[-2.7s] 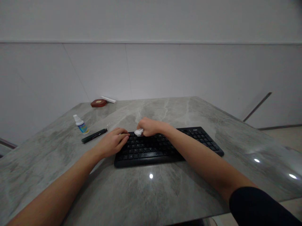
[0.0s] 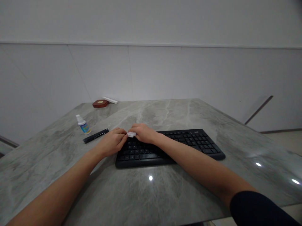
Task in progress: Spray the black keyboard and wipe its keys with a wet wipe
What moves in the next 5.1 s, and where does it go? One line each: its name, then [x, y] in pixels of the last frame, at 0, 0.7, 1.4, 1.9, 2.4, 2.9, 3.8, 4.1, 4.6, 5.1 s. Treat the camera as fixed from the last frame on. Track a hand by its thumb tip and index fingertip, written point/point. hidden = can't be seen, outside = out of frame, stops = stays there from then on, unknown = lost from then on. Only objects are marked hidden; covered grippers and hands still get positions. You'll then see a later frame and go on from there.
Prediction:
white wet wipe: [132, 134] [164, 121] [155, 131] stops
left hand: [129, 136]/[129, 141] [133, 143]/[139, 137] [137, 150]/[145, 138] stops
right hand: [135, 133]/[129, 135] [162, 124]/[160, 120] [158, 131]/[152, 128] [158, 133]/[153, 129] [157, 133]/[152, 129] [157, 133]/[152, 129] [160, 133]/[156, 131] stops

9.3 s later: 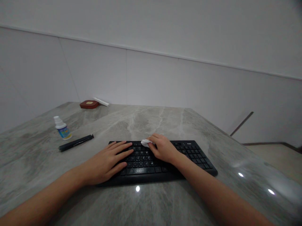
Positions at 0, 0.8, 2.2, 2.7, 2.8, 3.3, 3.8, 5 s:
white wet wipe: [145, 143] [147, 140] [134, 158] [135, 166] [135, 169] [137, 170] [136, 167] [136, 161]
left hand: [125, 164]/[135, 152] [127, 162]/[135, 147] [125, 156]/[130, 154] [132, 162]/[134, 160] [135, 163]/[136, 162] [133, 161]/[135, 163] [137, 162]/[139, 156] [137, 166]/[138, 162]
right hand: [149, 143]/[147, 144] [148, 146]/[148, 126] [135, 176]/[136, 149] [138, 169]/[138, 164] [135, 170]/[135, 159] [143, 164]/[136, 166] [139, 165]/[138, 158] [142, 162]/[134, 158]

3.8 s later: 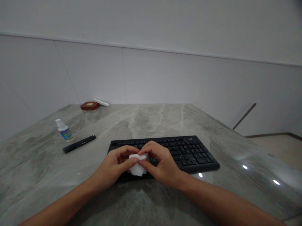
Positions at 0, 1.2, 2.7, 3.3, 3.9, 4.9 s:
white wet wipe: [138, 164] [138, 158] [149, 139] stops
left hand: [139, 159]/[141, 154] [139, 163]/[140, 159] [122, 142]/[122, 141] stops
right hand: [140, 162]/[139, 156] [143, 159]/[135, 156] [150, 139]/[148, 139] stops

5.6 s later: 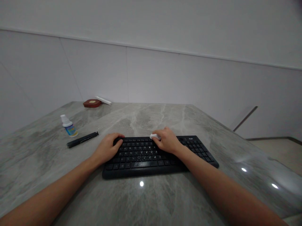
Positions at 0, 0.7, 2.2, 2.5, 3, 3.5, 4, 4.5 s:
white wet wipe: [154, 136] [152, 139] [141, 162] [146, 154] [159, 128] [155, 135] [156, 133] [155, 131]
left hand: [122, 140]/[124, 138] [122, 140]/[124, 139] [135, 166]/[144, 164] [141, 152]/[148, 149] [143, 131]/[144, 133] [142, 133]/[141, 136] stops
right hand: [153, 138]/[152, 136] [150, 140]/[149, 139] [140, 173]/[137, 156] [150, 156]/[143, 149] [156, 132]/[155, 125] [153, 138]/[151, 135] [154, 135]/[153, 132] [156, 133]/[152, 125]

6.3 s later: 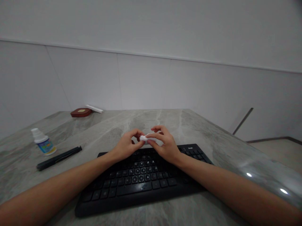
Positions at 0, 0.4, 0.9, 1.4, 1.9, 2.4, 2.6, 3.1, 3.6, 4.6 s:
white wet wipe: [146, 139] [146, 139] [144, 142] [148, 145] [148, 145] [147, 142] [147, 143] [148, 140] [148, 143] [149, 149]
left hand: [146, 141]/[144, 139] [145, 142]/[145, 130] [143, 140]/[144, 132] [147, 144]/[147, 143] [145, 142]/[148, 140] [145, 144]/[148, 140] [145, 145]/[148, 142] [143, 143]/[145, 135] [146, 144]/[147, 135] [141, 145]/[144, 146]
right hand: [149, 141]/[146, 137] [149, 141]/[149, 141] [150, 142]/[150, 136] [150, 144]/[148, 143] [155, 147]/[147, 150] [146, 146]/[141, 141] [146, 146]/[142, 142] [146, 147]/[145, 140] [145, 147]/[144, 142] [148, 150]/[145, 150]

